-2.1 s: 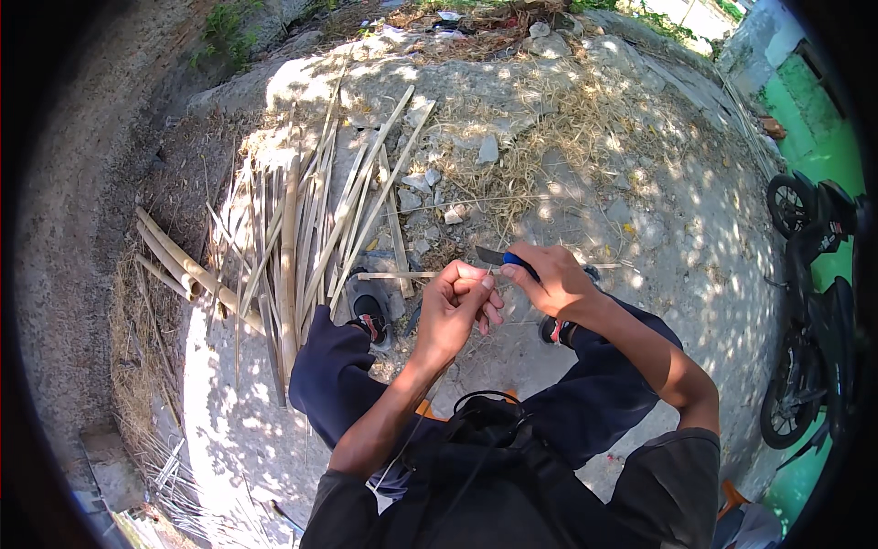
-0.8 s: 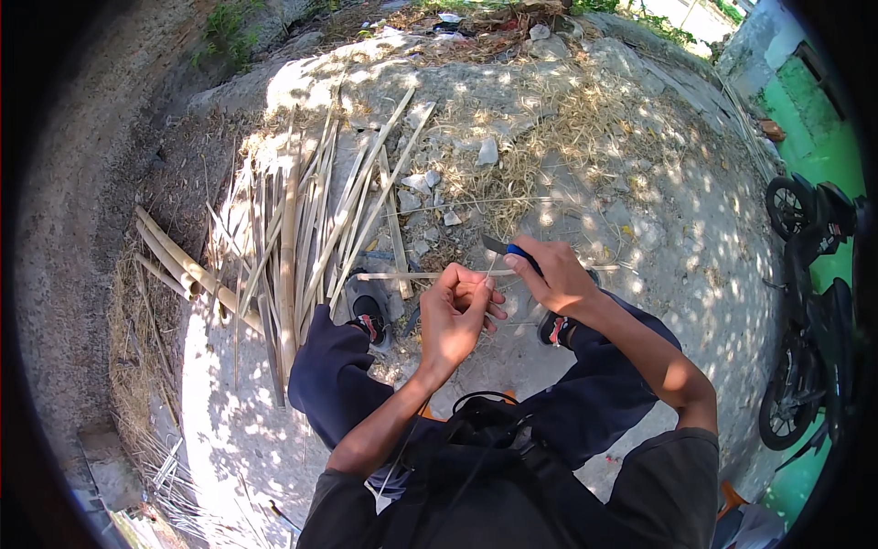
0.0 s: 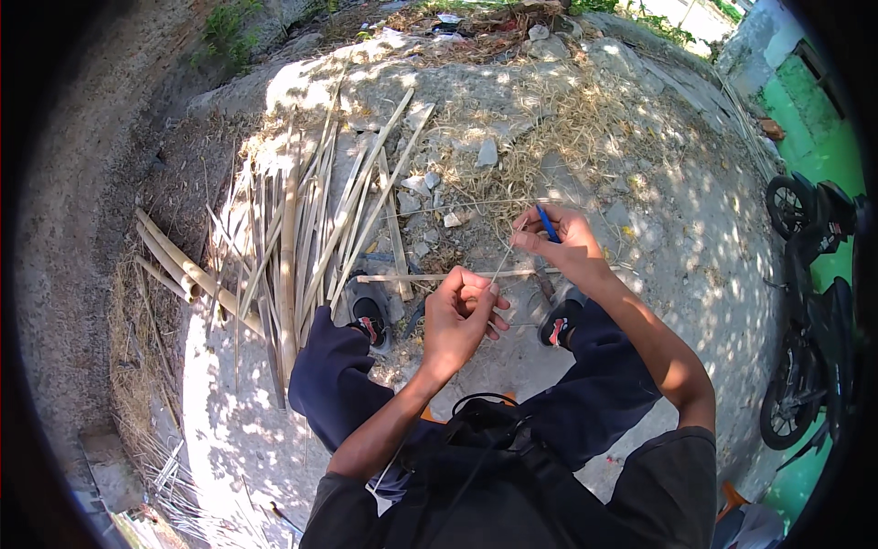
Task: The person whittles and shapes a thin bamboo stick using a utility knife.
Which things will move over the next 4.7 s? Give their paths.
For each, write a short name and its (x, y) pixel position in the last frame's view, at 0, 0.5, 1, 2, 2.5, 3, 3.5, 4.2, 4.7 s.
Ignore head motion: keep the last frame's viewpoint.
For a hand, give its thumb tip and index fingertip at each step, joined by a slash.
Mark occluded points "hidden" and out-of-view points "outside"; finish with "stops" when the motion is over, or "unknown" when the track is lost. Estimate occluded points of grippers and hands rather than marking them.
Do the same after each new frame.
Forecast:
blue utility knife: (546, 222) (547, 226) (548, 226) (548, 232) (550, 229) (533, 241) (514, 260) (515, 261) (547, 227)
thin bamboo stick: (475, 310) (475, 309) (496, 267) (472, 309) (473, 311) (468, 310) (466, 312) stops
right hand: (518, 236)/(521, 230) (521, 238)/(523, 240) (523, 237)/(524, 240) (518, 243)/(519, 243) (519, 242)/(516, 236) (519, 250)/(517, 242) (506, 270)/(516, 258) (506, 271)/(517, 262) (535, 228)/(539, 224)

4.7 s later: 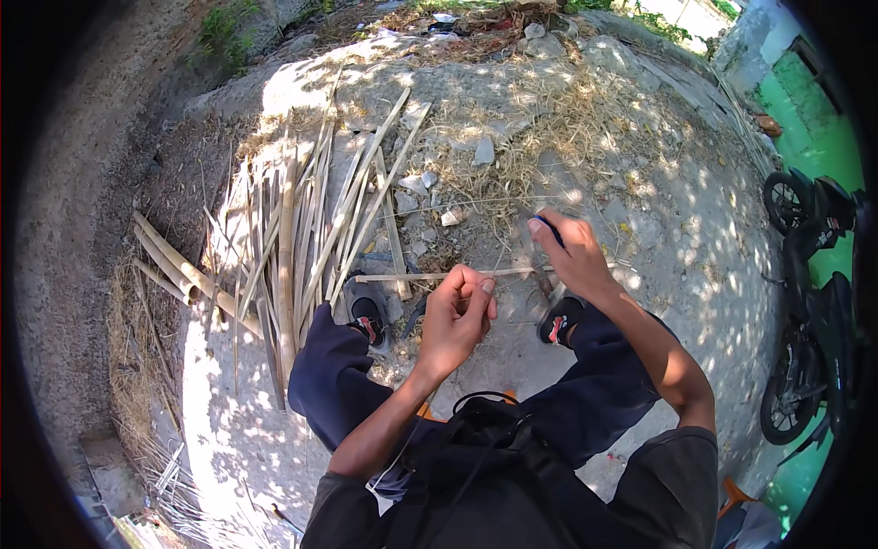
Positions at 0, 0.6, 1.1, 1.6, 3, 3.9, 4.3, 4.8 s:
blue utility knife: (546, 224) (506, 263) (507, 260) (510, 259) (593, 217) (618, 201) (622, 194) (602, 187)
thin bamboo stick: (468, 316) (457, 319) (457, 322) (453, 319) (499, 313) (531, 279) (532, 284) (507, 291)
left hand: (489, 283)/(492, 288) (481, 273)/(493, 284) (481, 271)/(492, 283) (476, 270)/(491, 283) (528, 275)/(537, 292) (557, 233)/(558, 234) (536, 301)/(541, 279) (518, 306)/(525, 285)
right hand: (534, 225)/(538, 220) (505, 276)/(508, 258) (505, 272)/(505, 254) (504, 272)/(510, 257) (553, 215)/(550, 214) (589, 189)/(579, 190) (593, 178)/(587, 178) (574, 172)/(566, 176)

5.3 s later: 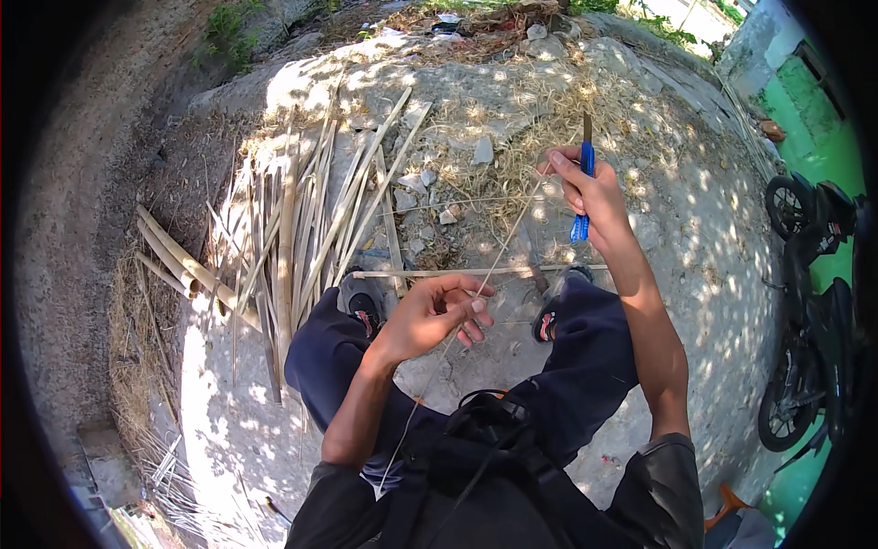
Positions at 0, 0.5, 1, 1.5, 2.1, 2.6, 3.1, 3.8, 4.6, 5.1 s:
blue utility knife: (586, 172) (589, 170) (519, 227) (506, 253) (540, 216) (498, 262) (493, 268) (504, 234) (489, 266) (484, 275)
thin bamboo stick: (476, 296) (476, 306) (464, 285) (464, 281) (472, 286) (471, 282) (469, 282) (463, 280) (457, 281) (457, 285)
left hand: (482, 304)/(491, 293) (476, 313)/(478, 306) (464, 283)/(469, 282) (464, 275)/(470, 273) (470, 282)/(481, 283) (464, 279)/(477, 286) (462, 283)/(472, 291) (457, 283)/(466, 292) stops
right hand: (556, 156)/(549, 155) (562, 156)/(553, 152) (509, 235)/(515, 234) (489, 267)/(499, 258) (508, 213)/(508, 216) (489, 274)/(495, 257) (483, 282)/(497, 267) (492, 251)/(505, 242) (479, 282)/(489, 259) (474, 291)/(486, 272)

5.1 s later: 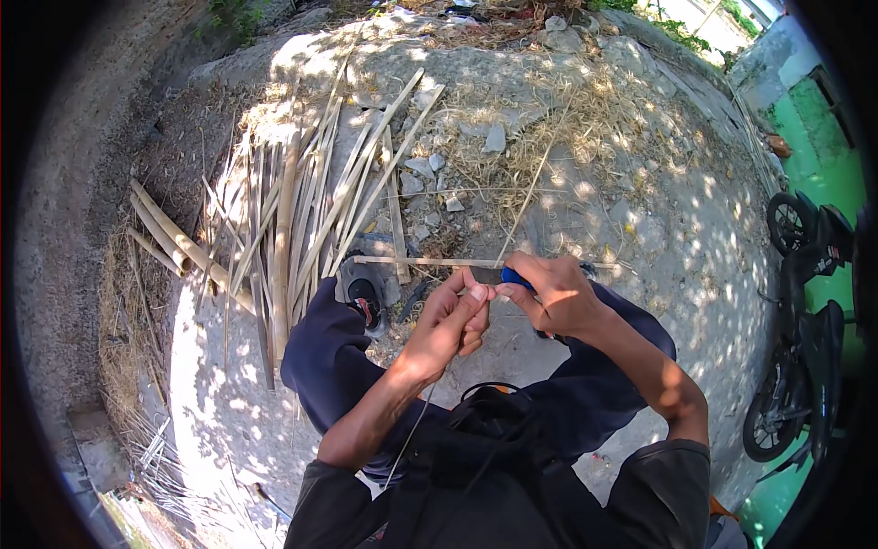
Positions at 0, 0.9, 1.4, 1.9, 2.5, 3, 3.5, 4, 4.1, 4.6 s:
blue utility knife: (512, 277) (618, 151) (593, 202) (592, 198) (606, 192) (628, 193) (519, 259) (514, 266) stops
thin bamboo stick: (484, 287) (488, 288) (505, 285) (498, 278) (500, 279) (490, 274) stops
left hand: (481, 284)/(489, 297) (483, 291)/(487, 302) (500, 289)/(504, 297) (498, 278)/(501, 277) (497, 286)/(496, 285) (487, 278)/(493, 278) (482, 272)/(489, 277) (484, 277)/(486, 278) stops
right hand: (501, 293)/(513, 273) (616, 159)/(605, 174) (568, 190)/(556, 186) (566, 187)/(554, 184) (581, 178)/(572, 183) (598, 181)/(600, 179) (509, 273)/(518, 255) (504, 279)/(512, 257) stops

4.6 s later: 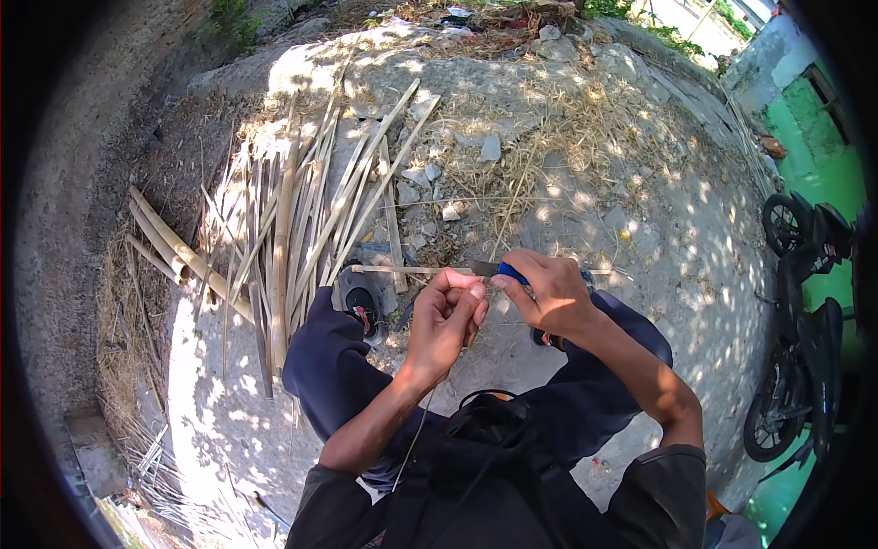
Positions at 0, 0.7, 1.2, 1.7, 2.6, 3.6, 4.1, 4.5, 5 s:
blue utility knife: (508, 272) (570, 185) (572, 193) (569, 196) (586, 193) (612, 187) (578, 197) (577, 185) (663, 167)
thin bamboo stick: (481, 285) (489, 303) (483, 288) (487, 287) (483, 288) (488, 290) (488, 292) (479, 296) (461, 285)
left hand: (479, 287)/(479, 286) (490, 307)/(487, 313) (481, 292)/(481, 295) (484, 292)/(483, 294) (482, 292)/(479, 293) (486, 296)/(483, 294) (487, 298)/(482, 295) (488, 300)/(481, 294) (413, 308)/(351, 259)
right hand: (498, 284)/(507, 267) (557, 186)/(564, 194) (539, 197)/(540, 179) (542, 200)/(541, 204) (553, 191)/(553, 192) (588, 172)/(588, 163) (543, 197)/(537, 182) (536, 188)/(534, 169) (626, 142)/(630, 128)

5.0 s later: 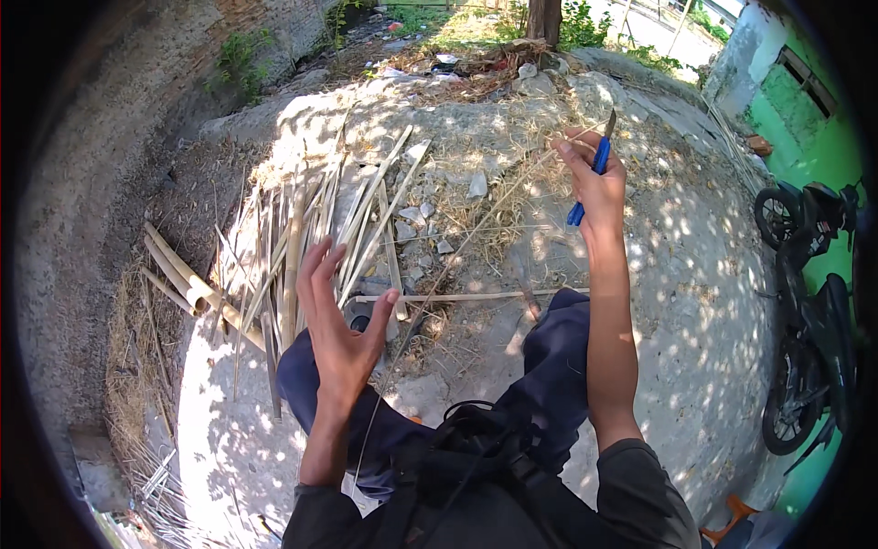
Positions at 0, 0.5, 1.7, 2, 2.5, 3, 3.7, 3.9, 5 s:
blue utility knife: (598, 163) (679, 265) (643, 355) (640, 349) (612, 349) (578, 363) (523, 383) (522, 380) (532, 388)
thin bamboo stick: (436, 284) (444, 188) (497, 413) (502, 418) (500, 409) (494, 398) (500, 385) (499, 382) (506, 394)
left hand: (390, 290)/(342, 249) (380, 439)/(341, 416) (497, 421)/(494, 417) (505, 426)/(506, 417) (496, 415)/(494, 407) (489, 402)/(497, 398) (493, 388)/(498, 392) (493, 382)/(497, 392) (497, 395)/(502, 407)
right hand: (561, 148)/(565, 136) (691, 234)/(692, 218) (641, 334)/(640, 320) (634, 327)/(636, 313) (591, 333)/(594, 312) (582, 360)/(554, 348) (504, 392)/(512, 378) (503, 389)/(511, 376) (509, 397)/(522, 380)

